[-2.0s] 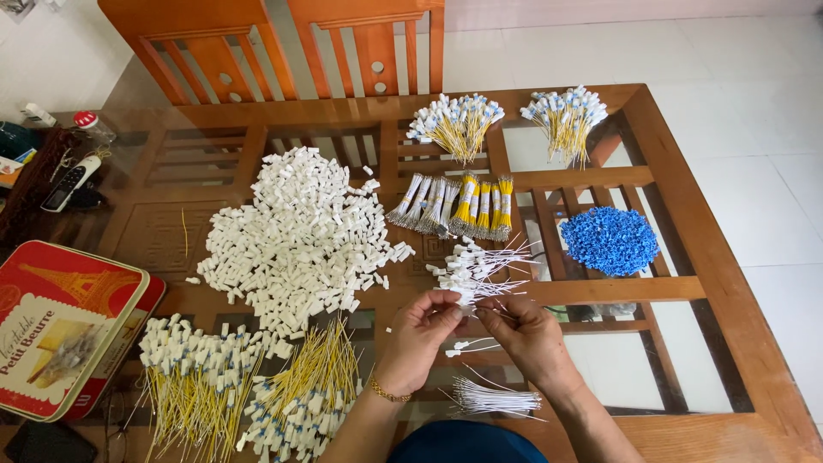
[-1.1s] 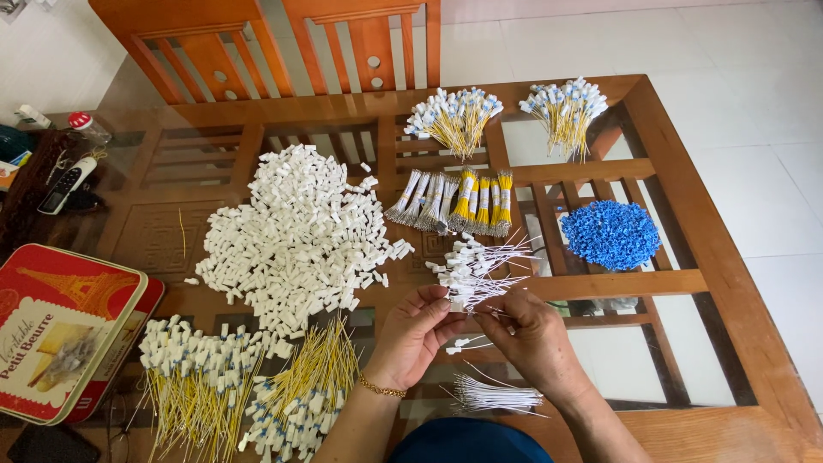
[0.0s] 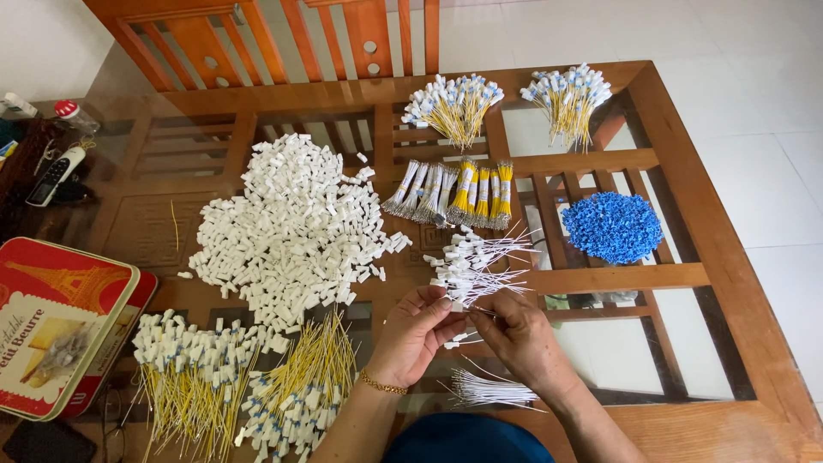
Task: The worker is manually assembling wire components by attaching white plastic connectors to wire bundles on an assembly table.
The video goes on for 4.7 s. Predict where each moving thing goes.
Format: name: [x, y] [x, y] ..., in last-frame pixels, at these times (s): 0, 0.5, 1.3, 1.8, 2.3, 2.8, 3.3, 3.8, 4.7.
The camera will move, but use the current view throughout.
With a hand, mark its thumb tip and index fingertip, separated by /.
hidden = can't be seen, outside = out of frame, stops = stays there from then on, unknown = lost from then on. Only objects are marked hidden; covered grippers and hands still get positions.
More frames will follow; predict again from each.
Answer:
white plastic connector: hidden hidden [423, 307] [447, 291] [451, 297] [456, 298] [456, 291] [449, 298] hidden
thin white wire: [484, 310] [466, 321] hidden hidden hidden hidden hidden hidden hidden
left hand: [444, 305]/[444, 295] [439, 315]/[439, 308] [419, 298]/[416, 295] [438, 293]/[444, 276] [441, 302]/[446, 286] [443, 299]/[444, 287] [446, 301]/[447, 289] [437, 300]/[441, 291] [388, 269]/[377, 262]
right hand: [475, 321]/[476, 320] [462, 324]/[461, 319] [464, 310]/[463, 302] [479, 308]/[480, 306] [478, 315]/[484, 313] [481, 315]/[487, 312] [479, 311]/[481, 305] [463, 307]/[465, 303] [470, 345]/[471, 346]

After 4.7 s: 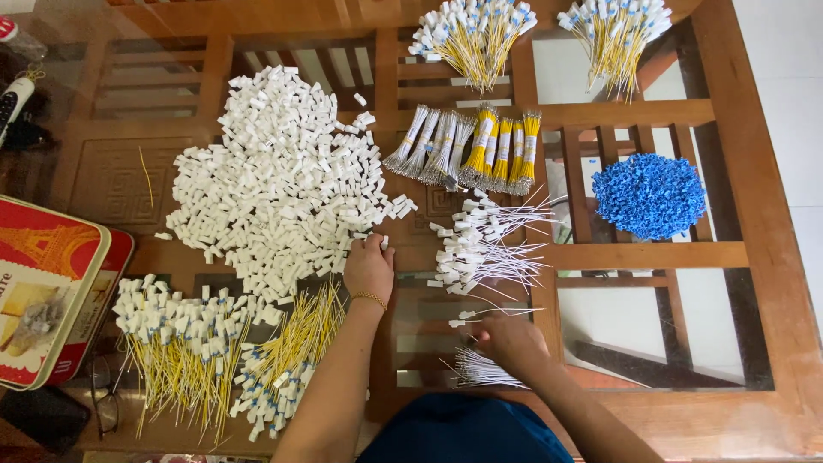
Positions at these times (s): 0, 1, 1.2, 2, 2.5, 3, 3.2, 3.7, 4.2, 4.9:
white plastic connector: [385, 242] [452, 318] [469, 328] [481, 345] [472, 332] [464, 299] hidden hidden hidden hidden
thin white wire: hidden [491, 332] [501, 338] [508, 352] [489, 335] [480, 303] hidden hidden hidden hidden
left hand: [392, 250]/[380, 242] [453, 334]/[454, 312] [458, 336]/[464, 320] [478, 355]/[481, 334] [467, 337]/[467, 318] [431, 276]/[422, 258] [397, 243]/[390, 218] [416, 215]/[421, 201] [407, 275]/[407, 267] [467, 351]/[472, 325]
right hand: [481, 342]/[482, 341] [496, 347]/[490, 340] [501, 352]/[501, 347] [507, 362]/[505, 351] [491, 340]/[490, 335] [477, 289]/[478, 287] [487, 271]/[483, 262] [483, 360]/[485, 335] [487, 360]/[488, 346] [497, 343]/[490, 334]

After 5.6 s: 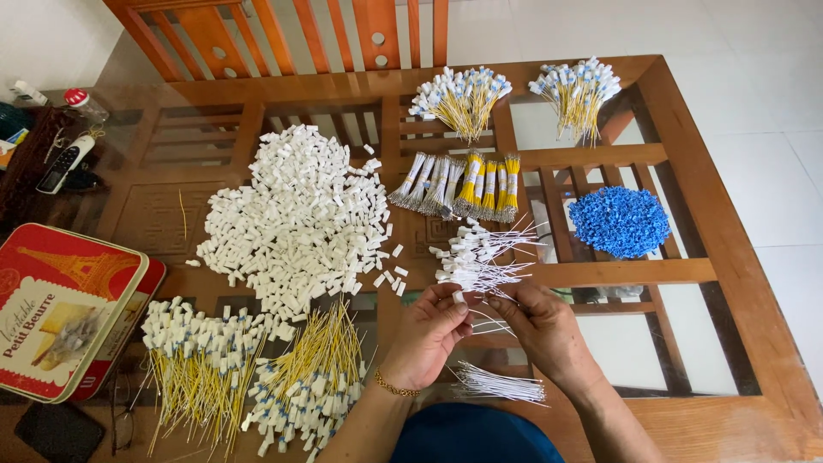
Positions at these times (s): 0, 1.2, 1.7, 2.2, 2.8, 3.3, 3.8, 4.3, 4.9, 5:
white plastic connector: hidden hidden hidden hidden hidden [441, 270] [464, 283] [460, 272] [464, 282] [465, 282]
small bunch of white wires: [495, 296] [495, 300] [490, 291] [490, 266] [496, 252] [498, 269] [496, 283] [501, 284] [494, 285] [494, 285]
left hand: [461, 309]/[461, 291] [458, 303]/[468, 294] [462, 298]/[466, 290] [461, 259]/[461, 256] [415, 292]/[405, 280] [438, 278]/[436, 268] [468, 286]/[470, 282] [450, 277]/[452, 265] stops
right hand: [496, 306]/[490, 299] [484, 308]/[488, 302] [484, 301]/[489, 301] [485, 271]/[493, 271] [489, 262]/[488, 257] [480, 281]/[480, 277] [482, 295]/[485, 290] stops

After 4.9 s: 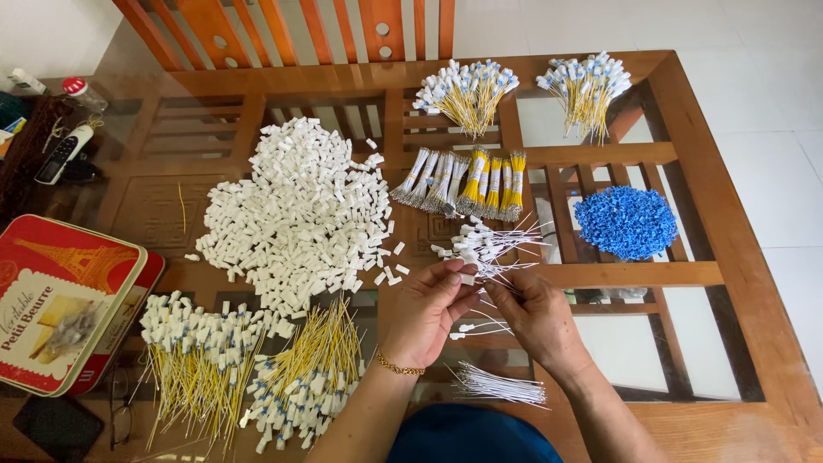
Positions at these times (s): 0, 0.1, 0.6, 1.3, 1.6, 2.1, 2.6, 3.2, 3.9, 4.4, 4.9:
white plastic connector: hidden hidden hidden hidden hidden [466, 271] [461, 276] [464, 287] [469, 288] [466, 270] hidden
small bunch of white wires: [499, 283] [499, 283] [489, 271] [492, 250] [494, 255] [497, 272] [499, 280] [500, 286] [495, 287] [483, 278] [493, 264]
left hand: [456, 274]/[459, 262] [458, 277]/[461, 265] [456, 272]/[458, 263] [411, 272]/[409, 262] [427, 251]/[425, 248] [469, 272]/[471, 266] [459, 284]/[465, 258] [458, 289]/[466, 277] [461, 285]/[467, 278] [458, 271]/[460, 265] [396, 249]/[394, 253]
right hand: [489, 288]/[494, 295] [489, 287]/[491, 293] [476, 278]/[479, 283] [489, 258]/[488, 262] [484, 263]/[481, 266] [476, 280]/[478, 279] [480, 292]/[482, 289] [489, 300]/[493, 292] [484, 297]/[482, 292] [477, 283]/[477, 278] [487, 270]/[486, 264]

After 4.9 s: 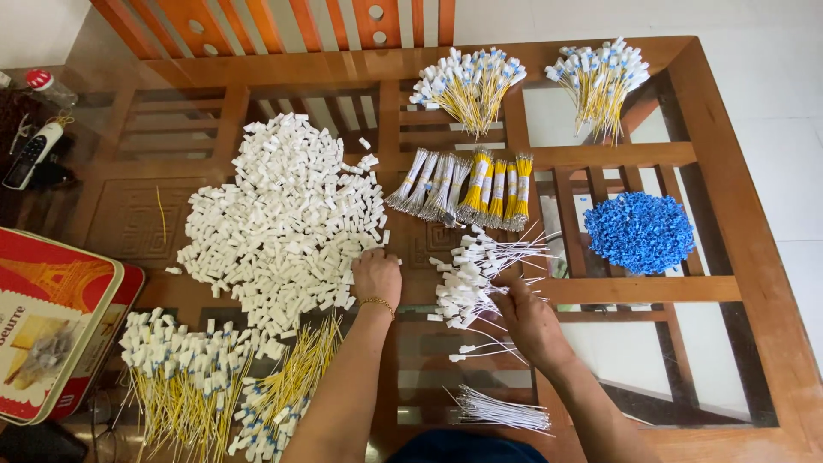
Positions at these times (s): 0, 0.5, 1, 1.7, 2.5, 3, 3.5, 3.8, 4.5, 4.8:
white plastic connector: hidden [452, 295] [466, 324] [465, 321] [471, 321] [474, 320] [465, 311] hidden hidden hidden
small bunch of white wires: [500, 291] [496, 305] [503, 341] [499, 334] [498, 338] [498, 334] [482, 318] [487, 296] hidden hidden
left hand: [393, 263]/[390, 266] [448, 302]/[450, 287] [457, 328]/[462, 310] [451, 321]/[458, 306] [459, 322]/[465, 305] [462, 319]/[464, 303] [459, 308]/[461, 297] [389, 294]/[383, 283] [423, 312]/[418, 301] [424, 320]/[430, 305]
right hand: [494, 298]/[492, 289] [479, 313]/[480, 307] [487, 345]/[492, 336] [491, 340]/[495, 334] [494, 342]/[502, 337] [492, 338]/[499, 335] [481, 321]/[481, 317] [481, 301]/[484, 296] [478, 392]/[490, 388] [489, 370]/[491, 359]

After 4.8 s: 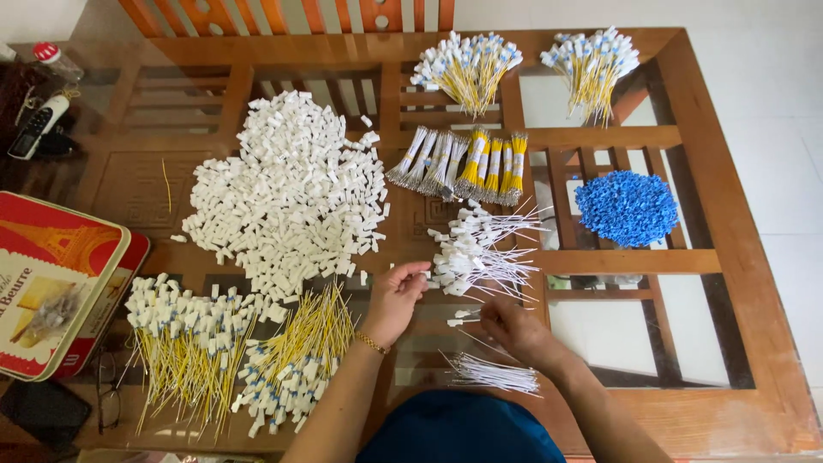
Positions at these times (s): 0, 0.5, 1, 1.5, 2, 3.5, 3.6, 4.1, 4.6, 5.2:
white plastic connector: [426, 274] [462, 288] [473, 291] [472, 294] [468, 291] hidden hidden hidden hidden hidden
white plastic connector: hidden hidden hidden hidden hidden hidden hidden [403, 273] [466, 278] [473, 286]
small bunch of white wires: [482, 338] [494, 292] [498, 290] [498, 293] [503, 291] [482, 282] [483, 280] [498, 264] [497, 278] [502, 290]
left hand: [421, 281]/[427, 267] [461, 289]/[465, 282] [465, 289]/[467, 288] [466, 290]/[470, 290] [465, 292]/[469, 279] [434, 274]/[425, 258] [404, 272]/[392, 261] [401, 282]/[396, 280] [462, 283]/[463, 272] [466, 288]/[472, 280]
right hand: [482, 327]/[484, 318] [486, 301]/[481, 292] [486, 299]/[482, 299] [482, 302]/[485, 296] [495, 301]/[500, 294] [472, 287]/[479, 290] [476, 286]/[481, 290] [481, 270]/[484, 278] [479, 286]/[480, 293] [484, 298]/[487, 299]

